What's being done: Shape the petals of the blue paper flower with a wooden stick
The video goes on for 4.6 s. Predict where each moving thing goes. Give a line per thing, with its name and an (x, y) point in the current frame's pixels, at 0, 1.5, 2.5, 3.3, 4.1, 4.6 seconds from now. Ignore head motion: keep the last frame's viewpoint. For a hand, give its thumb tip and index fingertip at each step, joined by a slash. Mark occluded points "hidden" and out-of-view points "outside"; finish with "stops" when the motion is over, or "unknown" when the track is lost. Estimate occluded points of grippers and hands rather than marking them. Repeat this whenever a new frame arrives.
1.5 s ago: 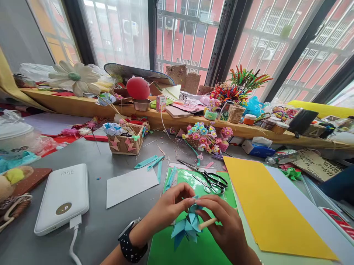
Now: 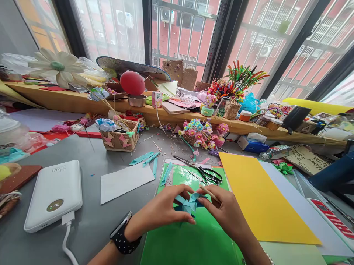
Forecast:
blue paper flower: (189, 204) (187, 204) (186, 207) (181, 222) (180, 216) (183, 216)
wooden stick: (213, 197) (208, 198) (208, 199) (206, 207) (203, 206) (208, 222)
left hand: (196, 225)/(196, 196) (196, 224)/(195, 199) (183, 178)/(193, 195) (195, 199)/(189, 203) (193, 196)/(189, 201) (194, 192)/(188, 196)
right hand: (200, 197)/(195, 195) (197, 198)/(193, 199) (202, 200)/(194, 196) (193, 211)/(187, 208) (193, 208)/(188, 209) (198, 206)/(189, 204)

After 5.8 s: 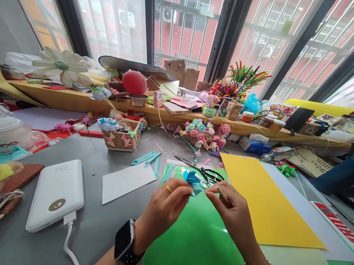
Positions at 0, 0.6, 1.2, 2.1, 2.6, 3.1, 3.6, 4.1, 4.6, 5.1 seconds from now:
wooden stick: (225, 197) (216, 197) (217, 197) (217, 194) (216, 195) (219, 194) (221, 196) (229, 196) (224, 204) (232, 212)
left hand: (186, 195)/(194, 195) (189, 201)/(199, 205) (189, 204)/(196, 206) (187, 198)/(196, 199) (187, 198)/(194, 198) (187, 197)/(193, 199) (187, 197)/(191, 200) (185, 185)/(184, 185) (186, 181)/(181, 181) (186, 179)/(180, 180)
right hand: (208, 192)/(206, 198) (203, 192)/(207, 205) (204, 189)/(210, 205) (205, 191)/(208, 203) (204, 191)/(204, 200) (205, 189)/(206, 199) (204, 192)/(206, 198) (211, 189)/(208, 192) (204, 198)/(204, 197) (209, 200)/(208, 200)

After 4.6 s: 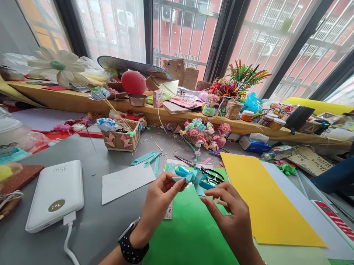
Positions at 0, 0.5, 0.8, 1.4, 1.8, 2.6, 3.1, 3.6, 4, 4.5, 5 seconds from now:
blue paper flower: (195, 178) (194, 177) (194, 177) (195, 177) (197, 179) (207, 179) (199, 187) (196, 196) (196, 197) (194, 196) (192, 192)
wooden stick: (224, 204) (232, 211) (233, 210) (229, 209) (226, 205) (229, 199) (223, 202) (221, 201) (230, 202) (226, 214) (216, 210)
left hand: (186, 181)/(181, 181) (186, 179)/(180, 179) (186, 179)/(179, 181) (184, 180)/(181, 179) (187, 183)/(182, 183) (192, 186)/(188, 182) (188, 179)/(194, 184) (194, 195)/(198, 188) (195, 198)/(197, 187) (193, 195)/(193, 186) (192, 190)/(194, 183)
right hand: (204, 197)/(204, 197) (209, 199)/(208, 200) (208, 199)/(209, 196) (205, 199)/(207, 197) (206, 196)/(206, 195) (217, 189)/(214, 188) (213, 191)/(207, 191) (210, 195)/(202, 193) (215, 195)/(211, 189) (205, 206)/(207, 203) (203, 203)/(200, 205)

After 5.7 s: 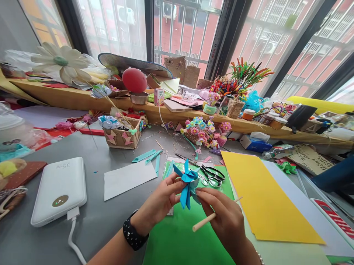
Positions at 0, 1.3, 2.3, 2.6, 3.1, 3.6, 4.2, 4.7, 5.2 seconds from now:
blue paper flower: (189, 183) (185, 178) (187, 180) (193, 189) (194, 189) (190, 186) (190, 187) (191, 187) (194, 185)
wooden stick: (216, 215) (212, 222) (216, 211) (221, 200) (218, 198) (215, 196) (219, 200) (223, 202) (230, 204)
left hand: (190, 181)/(189, 175) (184, 178)/(186, 173) (187, 179)/(188, 176) (194, 188)/(193, 185) (196, 187)/(196, 193) (195, 196)/(196, 193) (195, 199)/(194, 193) (197, 196)/(196, 189) (187, 191)/(197, 189)
right hand: (204, 199)/(196, 195) (202, 208)/(191, 196) (196, 213)/(197, 191) (206, 194)/(205, 197) (203, 193)/(205, 200) (214, 191)/(198, 197) (202, 191)/(197, 194) (203, 193)/(198, 191) (202, 193)/(199, 192)

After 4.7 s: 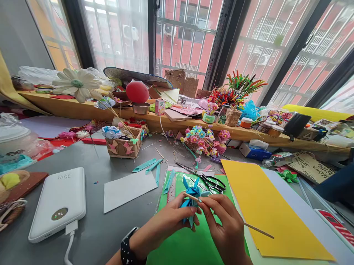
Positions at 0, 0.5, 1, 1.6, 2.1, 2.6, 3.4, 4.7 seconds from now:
wooden stick: (225, 214) (231, 216) (226, 215) (226, 214) (226, 213) (228, 215) (228, 222) (230, 224)
left hand: (199, 208)/(198, 200) (189, 202)/(198, 200) (186, 199)/(193, 205) (192, 204)/(195, 187) (201, 214)/(196, 213) (198, 215)/(196, 217) (202, 208)/(198, 211) (203, 210)/(199, 214)
right hand: (204, 204)/(200, 202) (204, 204)/(200, 203) (198, 209)/(196, 208) (204, 203)/(203, 210) (201, 205)/(200, 210) (201, 208)/(200, 205) (204, 206)/(199, 200) (203, 206)/(197, 203)

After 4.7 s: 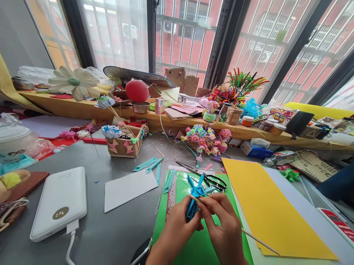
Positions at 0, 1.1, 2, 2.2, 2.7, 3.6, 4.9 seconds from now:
blue paper flower: (196, 194) (194, 191) (199, 195) (200, 195) (200, 194) (198, 197) (196, 181)
wooden stick: (231, 223) (221, 210) (237, 214) (237, 213) (236, 211) (231, 212) (233, 213)
left hand: (204, 209)/(200, 213) (199, 204)/(198, 201) (195, 207)/(196, 214) (195, 207)/(197, 213) (196, 209)/(199, 210) (197, 207)/(200, 189) (189, 192)/(191, 186)
right hand: (204, 205)/(198, 202) (204, 206)/(204, 199) (210, 204)/(207, 205) (211, 203)/(207, 204) (210, 203)/(207, 204) (207, 206)/(203, 204) (210, 202)/(203, 196)

